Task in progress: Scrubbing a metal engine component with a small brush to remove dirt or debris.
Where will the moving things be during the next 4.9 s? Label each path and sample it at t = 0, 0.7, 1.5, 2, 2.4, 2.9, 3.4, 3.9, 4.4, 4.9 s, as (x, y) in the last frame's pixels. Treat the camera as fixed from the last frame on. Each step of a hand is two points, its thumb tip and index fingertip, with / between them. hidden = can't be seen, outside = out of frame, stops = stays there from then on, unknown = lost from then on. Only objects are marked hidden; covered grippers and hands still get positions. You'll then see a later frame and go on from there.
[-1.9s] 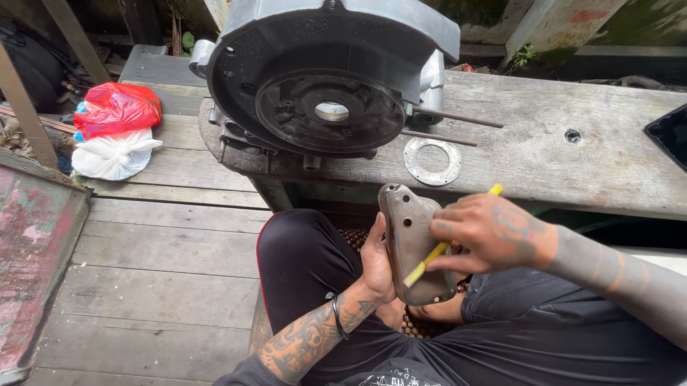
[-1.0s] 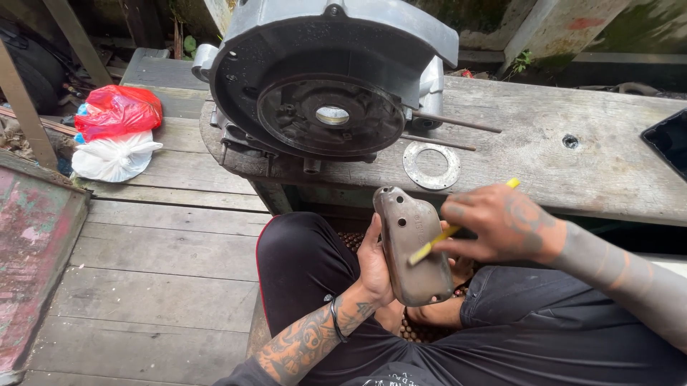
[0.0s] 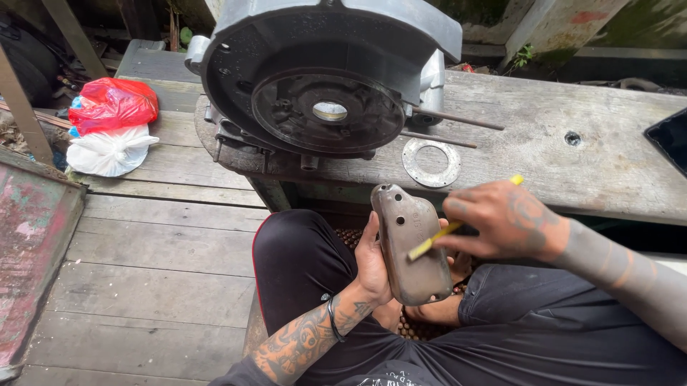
small yellow brush: (462, 221) (459, 222) (450, 246) (456, 220) (463, 216) (455, 241) (464, 217) (456, 240) (464, 222) (452, 238)
right hand: (435, 243)/(460, 223) (432, 246)/(455, 224) (425, 273)/(444, 248) (431, 243)/(454, 221) (437, 240)/(464, 218) (429, 265)/(455, 243) (437, 240)/(463, 218) (430, 266)/(453, 244) (441, 241)/(465, 223) (425, 263)/(449, 243)

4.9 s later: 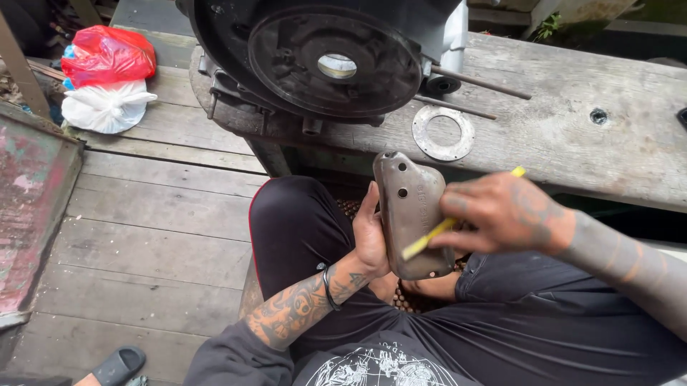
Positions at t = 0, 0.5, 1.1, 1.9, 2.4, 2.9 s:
small yellow brush: (459, 216) (471, 188) (463, 199) (491, 166) (453, 189) (450, 170)
left hand: (372, 187)/(423, 185) (367, 186)/(427, 185) (370, 186)/(429, 182) (375, 194)/(421, 172) (361, 195)/(405, 191) (380, 208)/(426, 186)
right hand: (430, 241)/(456, 220) (440, 204)/(471, 188) (435, 224)/(460, 205) (475, 167)/(483, 158) (457, 197)/(453, 182) (437, 208)/(446, 155)

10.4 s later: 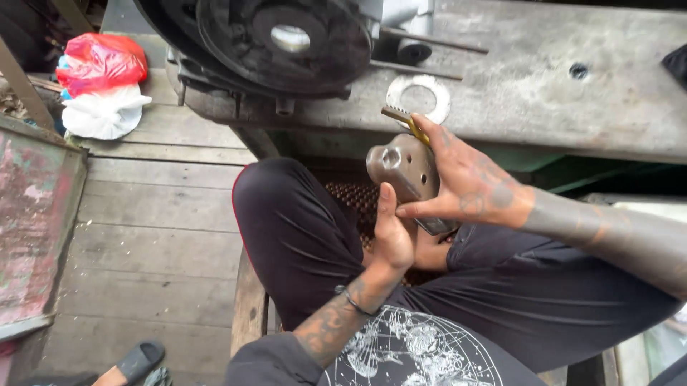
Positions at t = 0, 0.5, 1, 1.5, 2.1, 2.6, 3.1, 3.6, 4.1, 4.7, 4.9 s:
brownish metal engine cover: (410, 180) (403, 198) (397, 197) (405, 179) (398, 191) (397, 195) (394, 196) stops
small yellow brush: (420, 133) (433, 143) (440, 175) (463, 161) (447, 157) (442, 153) (444, 159) (435, 161) (447, 151) (441, 149) (432, 178)
left hand: (384, 188)/(420, 167) (350, 179)/(412, 151) (356, 175)/(409, 155) (364, 129)/(423, 147) (354, 147)/(414, 151) (352, 152)/(415, 154) (342, 157)/(407, 151) (348, 159)/(410, 154) (346, 159)/(408, 154) (343, 162)/(409, 158) (340, 162)/(401, 155)
right hand: (408, 220)/(416, 115) (429, 179)/(417, 133) (425, 197)/(437, 187) (427, 189)/(458, 162) (418, 182)/(441, 160) (414, 177)/(437, 156) (415, 185)/(439, 165) (407, 185)/(433, 168) (419, 177)/(442, 157) (413, 173)/(436, 155) (406, 201)/(428, 183)

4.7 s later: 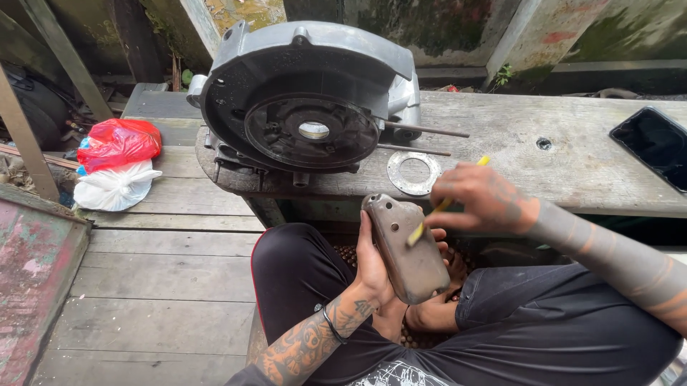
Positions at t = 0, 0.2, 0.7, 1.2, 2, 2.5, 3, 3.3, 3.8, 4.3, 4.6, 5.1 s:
brownish metal engine cover: (407, 248) (402, 248) (404, 247) (404, 248) (405, 248) (407, 247) (406, 247) (407, 248) (407, 247) (409, 246) (407, 245) (407, 224)
small yellow brush: (447, 202) (441, 227) (446, 202) (441, 219) (433, 229) (441, 202) (448, 210) (454, 200) (442, 223) (443, 210) (442, 221) (457, 189)
left hand: (357, 214)/(416, 208) (354, 214)/(409, 206) (358, 213)/(414, 205) (353, 216)/(409, 208) (360, 213)/(412, 206) (362, 215)/(414, 210) (362, 218)/(415, 209) (360, 216)/(417, 210) (360, 213)/(419, 208) (360, 212)/(427, 212) (359, 210)/(422, 207) (359, 193)/(421, 188)
right hand: (423, 223)/(442, 206) (419, 250)/(438, 232) (424, 224)/(440, 208) (419, 241)/(434, 224) (410, 253)/(428, 236) (418, 220)/(436, 210) (421, 231)/(445, 216) (428, 217)/(447, 204) (420, 247)/(438, 232) (421, 235)/(441, 220) (419, 244)/(438, 228) (433, 204)/(451, 194)

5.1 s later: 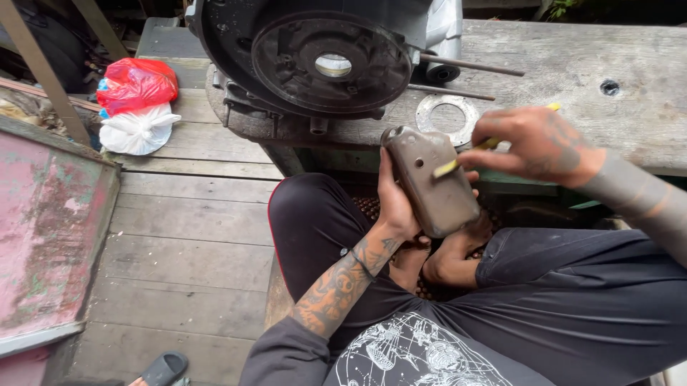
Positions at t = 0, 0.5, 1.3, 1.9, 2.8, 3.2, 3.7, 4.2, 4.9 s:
brownish metal engine cover: (432, 182) (449, 180) (441, 182) (441, 183) (440, 181) (432, 184) (435, 183) (461, 191) (456, 192)
small yellow brush: (493, 143) (511, 156) (484, 172) (508, 162) (507, 169) (531, 153) (529, 163) (517, 199) (501, 191)
left hand: (380, 147)/(450, 143) (407, 146)/(464, 137) (402, 161)/(442, 150) (401, 157)/(461, 152) (400, 155)/(461, 147) (387, 161)/(444, 139) (394, 159)/(450, 140) (425, 171)/(457, 166) (421, 171)/(458, 163)
right hand: (463, 160)/(484, 150) (472, 174)/(497, 163) (452, 199)/(469, 172) (471, 183)/(495, 165) (474, 192)/(492, 172) (479, 170)/(526, 162) (486, 171)/(519, 169) (477, 218)/(509, 202) (467, 211)/(492, 194)

